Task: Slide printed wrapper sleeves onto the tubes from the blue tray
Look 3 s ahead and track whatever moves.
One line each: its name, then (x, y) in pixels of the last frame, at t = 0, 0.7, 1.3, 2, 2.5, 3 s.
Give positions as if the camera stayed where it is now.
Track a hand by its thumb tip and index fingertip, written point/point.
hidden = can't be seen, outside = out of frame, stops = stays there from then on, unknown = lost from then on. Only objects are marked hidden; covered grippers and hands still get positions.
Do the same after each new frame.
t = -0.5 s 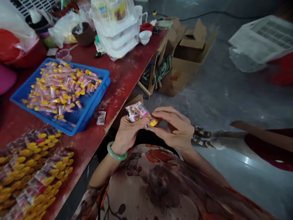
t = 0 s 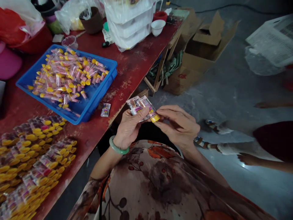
stack of printed wrapper sleeves: (134, 105) (137, 108) (138, 107) (138, 110) (131, 117) (72, 159)
pink tube with yellow cap: (150, 109) (151, 110) (151, 111) (151, 115) (143, 119) (76, 153)
printed wrapper sleeve: (148, 107) (150, 108) (151, 111) (151, 114) (143, 119) (75, 153)
left hand: (150, 108)/(150, 106) (154, 114)/(152, 111) (152, 111)/(153, 109) (152, 114)/(153, 113) (146, 124)/(147, 120) (71, 158)/(86, 150)
right hand: (155, 120)/(156, 114) (159, 117)/(159, 117) (152, 122)/(156, 97) (154, 124)/(152, 103) (146, 128)/(142, 109) (86, 154)/(60, 147)

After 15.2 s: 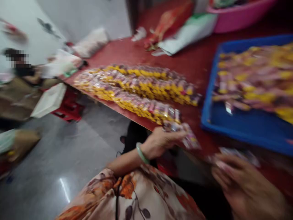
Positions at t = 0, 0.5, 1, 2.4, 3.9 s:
stack of printed wrapper sleeves: (171, 127) (200, 131) (203, 135) (204, 139) (204, 150)
pink tube with yellow cap: (222, 165) (256, 185) (255, 190) (239, 178) (226, 161)
printed wrapper sleeve: (189, 137) (220, 148) (226, 151) (228, 152) (227, 159)
left hand: (192, 133)/(182, 135) (220, 143)/(204, 142) (226, 147)/(208, 146) (229, 153)/(205, 152) (228, 177)/(219, 168)
right hand: (227, 169)/(225, 160) (246, 184)/(259, 179) (242, 187)/(264, 188) (225, 177)/(253, 180) (228, 179)/(233, 171)

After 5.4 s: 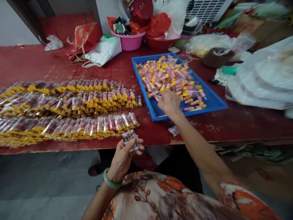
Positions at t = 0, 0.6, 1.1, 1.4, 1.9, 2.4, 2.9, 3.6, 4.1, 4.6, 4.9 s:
stack of printed wrapper sleeves: (130, 140) (142, 130) (168, 135) (185, 142) (189, 139) (186, 135) (188, 137) (193, 141) (201, 148) (195, 147) (171, 145)
pink tube with yellow cap: hidden (185, 115) (207, 159) (198, 164) (212, 160) (233, 165) (219, 161) (211, 153) (218, 153) (210, 152) (183, 147)
printed wrapper sleeve: hidden hidden hidden hidden hidden (196, 142) (200, 147) (205, 145) (215, 149) (209, 150) (183, 146)
left hand: (137, 138)/(138, 137) (153, 129)/(147, 127) (181, 137)/(171, 134) (201, 147)/(190, 145) (207, 143)/(196, 144) (202, 138)/(190, 138) (205, 140)/(194, 140) (215, 150)/(202, 148) (229, 161)/(213, 156) (225, 160)/(212, 161) (194, 154)/(185, 155)
right hand: (157, 101)/(156, 99) (186, 113)/(173, 107) (209, 147)/(197, 153) (197, 154)/(190, 155) (219, 158)/(207, 157) (228, 169)/(233, 161) (213, 164)/(225, 158) (220, 167)/(225, 156) (228, 164)/(235, 163) (218, 163)/(218, 153) (182, 146)/(182, 134)

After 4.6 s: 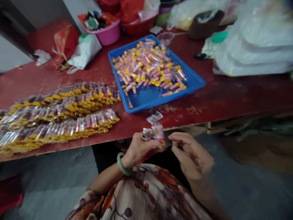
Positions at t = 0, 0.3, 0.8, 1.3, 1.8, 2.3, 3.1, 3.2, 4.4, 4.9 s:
stack of printed wrapper sleeves: (147, 134) (127, 135) (100, 143) (98, 141) (104, 136) (111, 130) (110, 133) (110, 133) (115, 139) (115, 140)
pink tube with yellow cap: (160, 137) (139, 135) (81, 94) hidden hidden hidden hidden hidden hidden hidden
pink tube with yellow cap: hidden hidden hidden hidden (133, 84) (132, 136) (136, 143) (136, 144) (126, 139) (125, 139)
printed wrapper sleeve: (159, 135) (139, 134) (80, 94) hidden hidden hidden hidden hidden hidden hidden
printed wrapper sleeve: hidden hidden hidden hidden hidden (119, 130) (120, 134) (121, 134) (125, 138) (125, 138)
left hand: (166, 143)/(164, 145) (138, 141)/(140, 142) (97, 135)/(109, 136) (100, 137)/(106, 136) (108, 132)/(112, 131) (118, 128)/(119, 127) (117, 129)/(120, 130) (117, 130)/(120, 131) (123, 144)/(128, 141) (124, 145)/(127, 142)
right hand: (171, 145)/(171, 137) (139, 135)/(142, 123) (80, 95)/(83, 94) (111, 82)/(112, 83) (131, 92)/(130, 85) (123, 132)/(125, 129) (137, 145)/(139, 141) (136, 146)/(138, 142) (131, 147)/(130, 139) (130, 149)/(128, 143)

